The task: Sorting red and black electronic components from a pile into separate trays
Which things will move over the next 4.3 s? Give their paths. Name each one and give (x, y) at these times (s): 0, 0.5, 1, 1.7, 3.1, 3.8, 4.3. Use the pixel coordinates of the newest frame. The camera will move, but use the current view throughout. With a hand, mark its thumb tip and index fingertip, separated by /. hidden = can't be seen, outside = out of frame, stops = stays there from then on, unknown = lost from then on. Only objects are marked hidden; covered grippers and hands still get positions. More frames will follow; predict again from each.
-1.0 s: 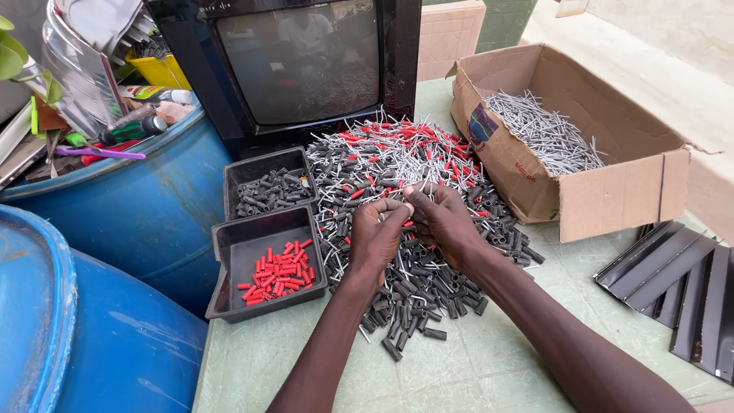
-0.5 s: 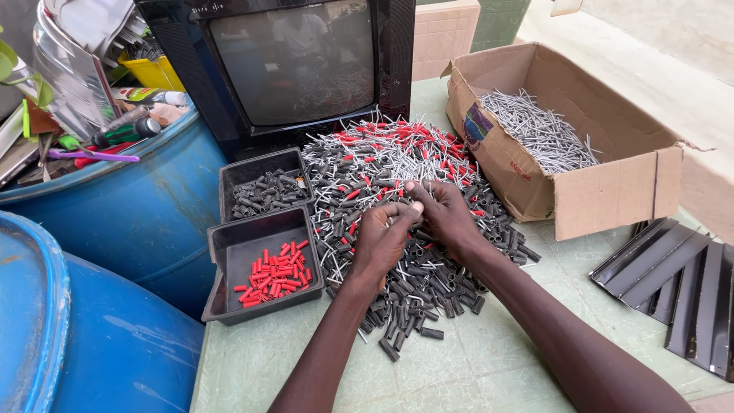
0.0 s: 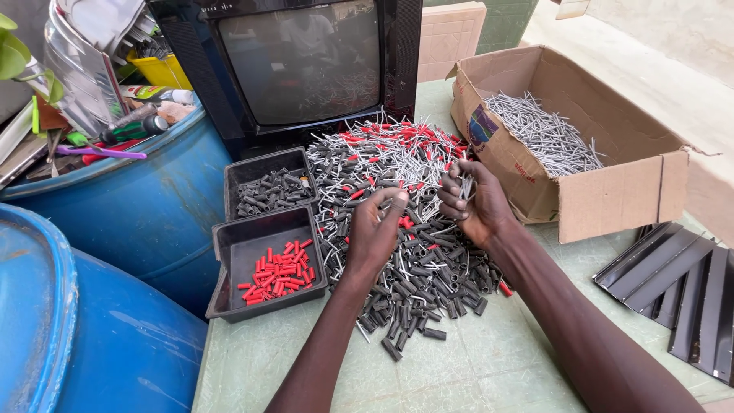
bunch of silver wire pins: (464, 187) (374, 216) (386, 217) (558, 83) hidden hidden hidden
left hand: (401, 197)/(410, 195) (369, 205)/(376, 183) (381, 202)/(391, 179) (378, 184)/(395, 173) (437, 268)/(439, 262) (378, 204)/(389, 197) (392, 208)/(398, 213)
right hand: (455, 160)/(451, 174) (406, 188)/(394, 192) (384, 227)/(387, 213) (546, 96)/(551, 96) (458, 200)/(454, 200) (440, 211)/(443, 213) (430, 221)/(434, 218)

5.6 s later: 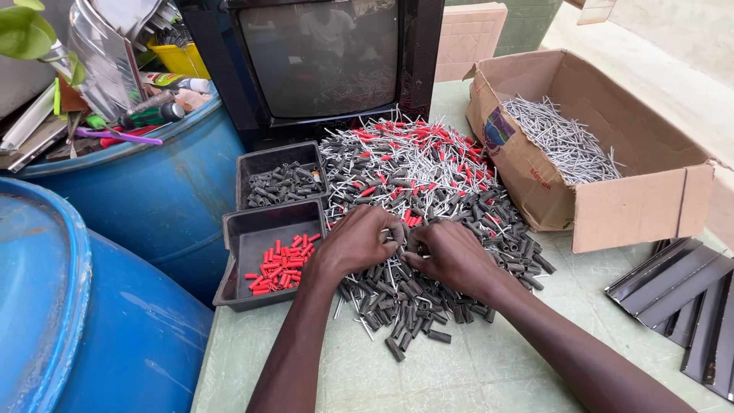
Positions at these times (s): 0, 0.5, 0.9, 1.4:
left hand: (389, 244)/(395, 247) (393, 246)/(397, 249) (391, 231)/(396, 235) (400, 206)/(409, 215)
right hand: (408, 257)/(413, 256) (408, 257)/(418, 256) (399, 265)/(418, 263) (417, 221)/(416, 229)

